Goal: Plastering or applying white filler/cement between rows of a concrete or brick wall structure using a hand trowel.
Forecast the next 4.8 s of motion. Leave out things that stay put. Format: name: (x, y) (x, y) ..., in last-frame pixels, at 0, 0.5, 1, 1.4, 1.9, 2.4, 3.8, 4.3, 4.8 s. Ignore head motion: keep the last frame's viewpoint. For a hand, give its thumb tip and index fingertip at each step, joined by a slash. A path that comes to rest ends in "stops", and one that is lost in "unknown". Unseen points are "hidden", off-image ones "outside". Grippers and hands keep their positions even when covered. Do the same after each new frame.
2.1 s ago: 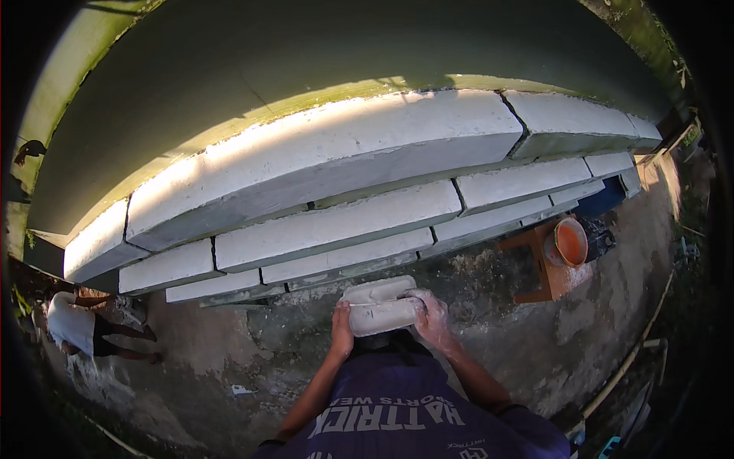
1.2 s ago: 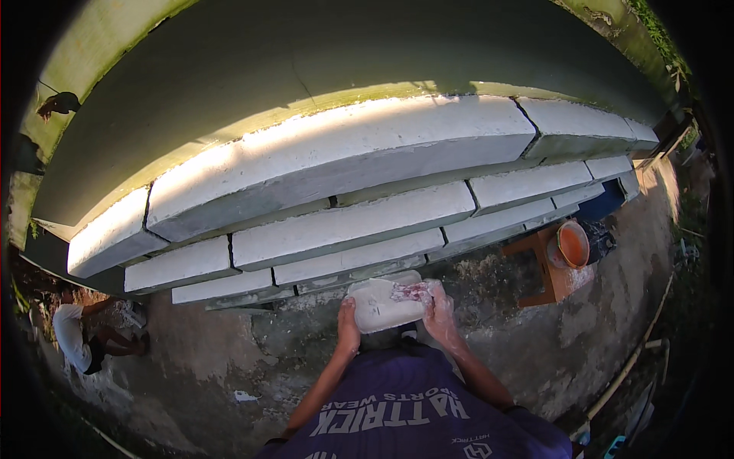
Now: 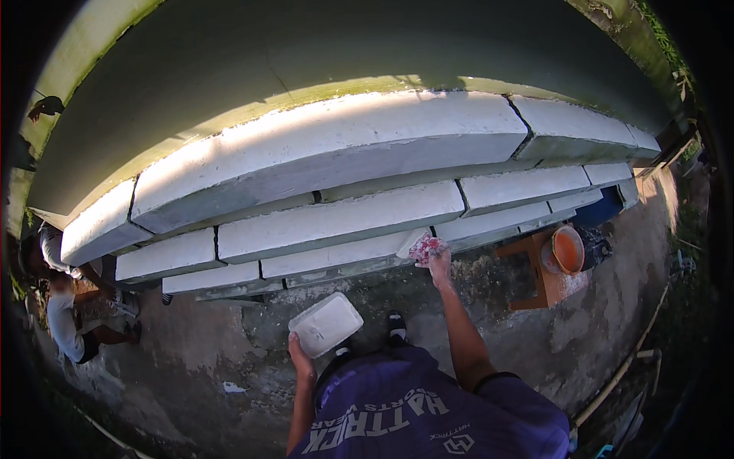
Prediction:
white plastic filler tray: (327, 325) (328, 332) (326, 336) (322, 335) (324, 337) (320, 339) (320, 331) stops
red putty scraper: (420, 247) (421, 235) (417, 251) (422, 260) (406, 259) (370, 266) (398, 260) (385, 262) (403, 256)
left hand: (290, 336)/(296, 328) (293, 345)/(301, 336) (293, 351)/(301, 342) (289, 350)/(298, 340) (290, 353)/(298, 343) (286, 353)/(295, 344) (288, 345)/(297, 336) stops
right hand: (428, 249)/(430, 242) (420, 244)/(422, 234) (416, 265)/(408, 249) (432, 268)/(434, 256) (412, 266)/(415, 255) (380, 275)/(381, 263) (406, 269)/(396, 257) (391, 272)/(382, 259) (411, 264)/(403, 253)

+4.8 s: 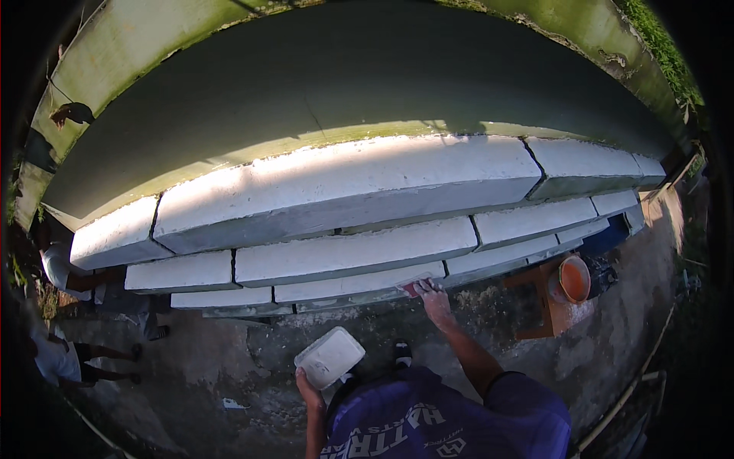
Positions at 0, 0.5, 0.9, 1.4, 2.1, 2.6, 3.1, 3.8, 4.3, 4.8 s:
white plastic filler tray: (330, 358) (336, 355) (343, 353) (339, 358) (366, 331) (389, 336) (402, 345) (415, 369) (425, 376) (429, 353)
red putty scraper: (416, 287) (428, 285) (433, 270) (433, 269) (415, 293) (401, 314) (408, 325) (422, 360) (438, 370) (433, 351)
left hand: (298, 369)/(305, 360) (303, 366)/(309, 358) (308, 364)/(316, 356) (307, 368)/(314, 361) (325, 342)/(332, 336) (355, 341)/(357, 332) (369, 353)/(371, 345) (383, 371)/(387, 363) (394, 380)/(398, 370) (403, 366)/(400, 357)
right hand: (424, 294)/(417, 284) (434, 294)/(428, 282) (439, 279)/(431, 266) (440, 276)/(431, 264) (431, 299)/(432, 289) (422, 321)/(406, 301) (423, 327)/(408, 312) (431, 363)/(423, 348) (446, 374)/(443, 360) (443, 349)/(428, 339)

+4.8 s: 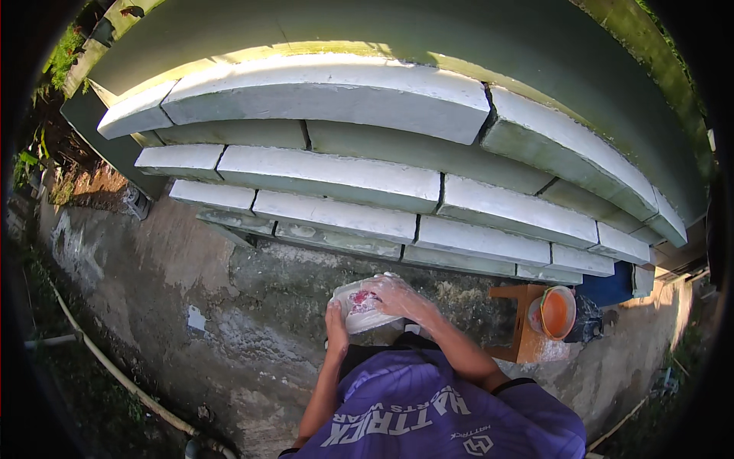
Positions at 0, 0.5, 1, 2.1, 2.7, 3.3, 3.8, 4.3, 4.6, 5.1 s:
white plastic filler tray: (366, 306) (387, 301) (368, 306) (390, 302) (374, 313) (352, 343) (355, 332) stops
red putty scraper: (365, 301) (394, 280) (365, 289) (385, 285) (368, 297) (341, 329) (346, 318) stops
left hand: (333, 306)/(337, 300) (355, 302)/(361, 295) (334, 313)/(343, 303) (359, 314)/(364, 302) (342, 329)/(348, 317) (322, 363)/(331, 348) (324, 351)/(331, 337) (323, 349)/(332, 338) (322, 351)/(328, 340) (322, 351)/(326, 342)
right hand: (375, 303)/(364, 287) (401, 286)/(393, 262) (434, 260)/(447, 240) (514, 257)/(522, 249) (497, 270)/(517, 269) (419, 251)/(432, 228) (427, 257)/(427, 232) (426, 264)/(422, 243) (411, 283)/(403, 268) (411, 282)/(402, 265)

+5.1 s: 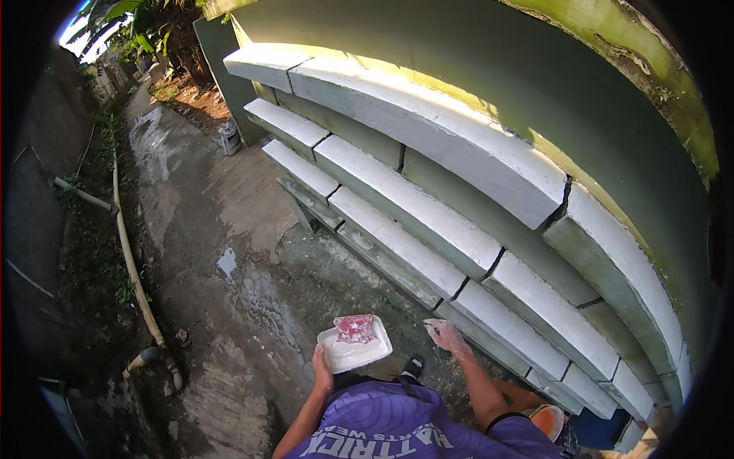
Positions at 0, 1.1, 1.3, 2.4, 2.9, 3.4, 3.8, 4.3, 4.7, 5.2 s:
white plastic filler tray: (354, 344) (363, 340) (362, 342) (366, 339) (380, 340) (377, 338) (368, 328) (344, 321) (347, 314) (361, 299)
red putty scraper: (354, 329) (363, 325) (363, 327) (366, 324) (387, 323) (396, 321) (383, 313) (357, 309) (361, 310) (379, 296)
left hand: (318, 347)/(327, 342) (324, 343)/(332, 339) (325, 343)/(334, 338) (330, 339)/(341, 336) (344, 338)/(347, 333) (344, 331)/(349, 330) (334, 315)/(339, 314) (312, 301)/(321, 302) (315, 296)/(324, 297) (327, 290)/(334, 290)
right hand: (430, 333)/(431, 315) (458, 312)/(468, 302) (425, 342)/(426, 333) (450, 307)/(462, 295) (404, 330)/(407, 309) (405, 319)/(401, 315) (391, 314)/(393, 309) (373, 321)/(374, 315) (379, 326)/(386, 316) (397, 311)/(401, 302)

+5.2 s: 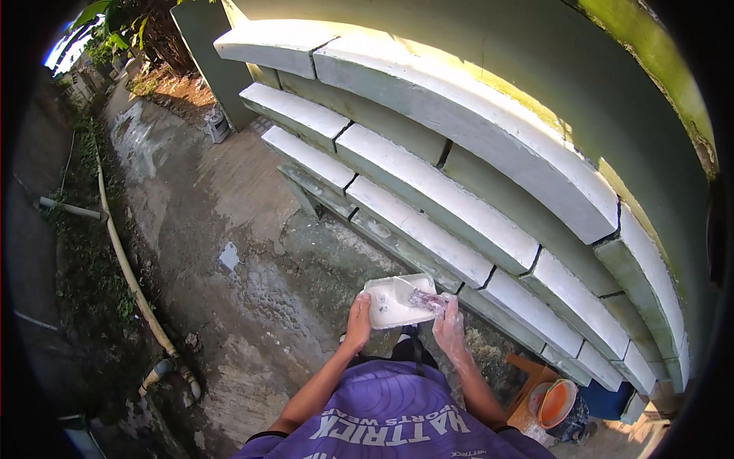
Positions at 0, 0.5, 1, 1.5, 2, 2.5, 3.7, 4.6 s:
white plastic filler tray: (400, 302) (413, 294) (353, 292) (305, 268) (294, 264) (287, 266) stops
red putty scraper: (420, 297) (437, 280) (428, 267) (373, 207) (397, 218) (347, 205) (370, 202) (360, 223)
left hand: (365, 297)/(369, 294) (378, 294)/(382, 291) (319, 296)/(326, 296) (273, 268)/(285, 269) (263, 262)/(276, 264) (256, 264)/(268, 263) (252, 268)/(265, 267) (253, 269)/(266, 269)
right hand: (439, 311)/(441, 301) (454, 291)/(457, 280) (439, 272)/(443, 259) (368, 213)/(373, 198) (386, 226)/(393, 209) (344, 217)/(348, 198) (362, 213)/(364, 195) (360, 236)/(358, 217)

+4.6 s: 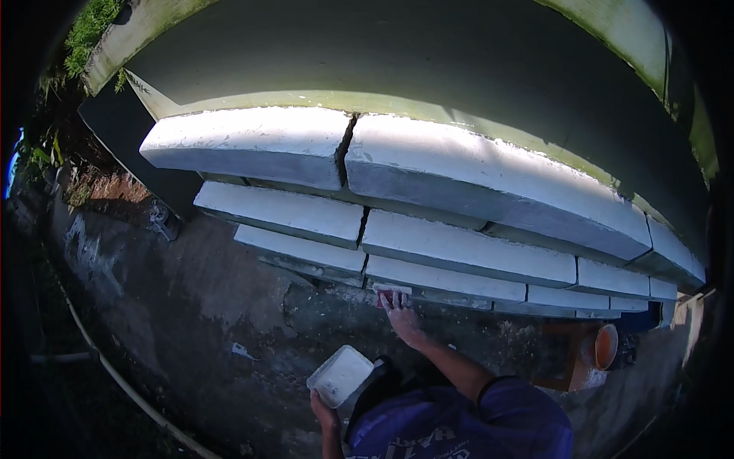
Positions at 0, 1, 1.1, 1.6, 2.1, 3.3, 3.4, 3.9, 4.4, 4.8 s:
red putty scraper: (392, 296) (391, 277) (380, 293) (383, 280) (438, 288) (438, 292) (437, 297) (443, 300) (419, 302) (394, 275)
right hand: (398, 308)/(389, 291) (389, 292)/(384, 274) (382, 305)/(373, 288) (385, 296)/(375, 280) (436, 303)/(429, 286) (437, 300)/(435, 284) (438, 310)/(433, 294) (443, 311)/(439, 296) (416, 308)/(408, 291) (389, 289)/(383, 272)

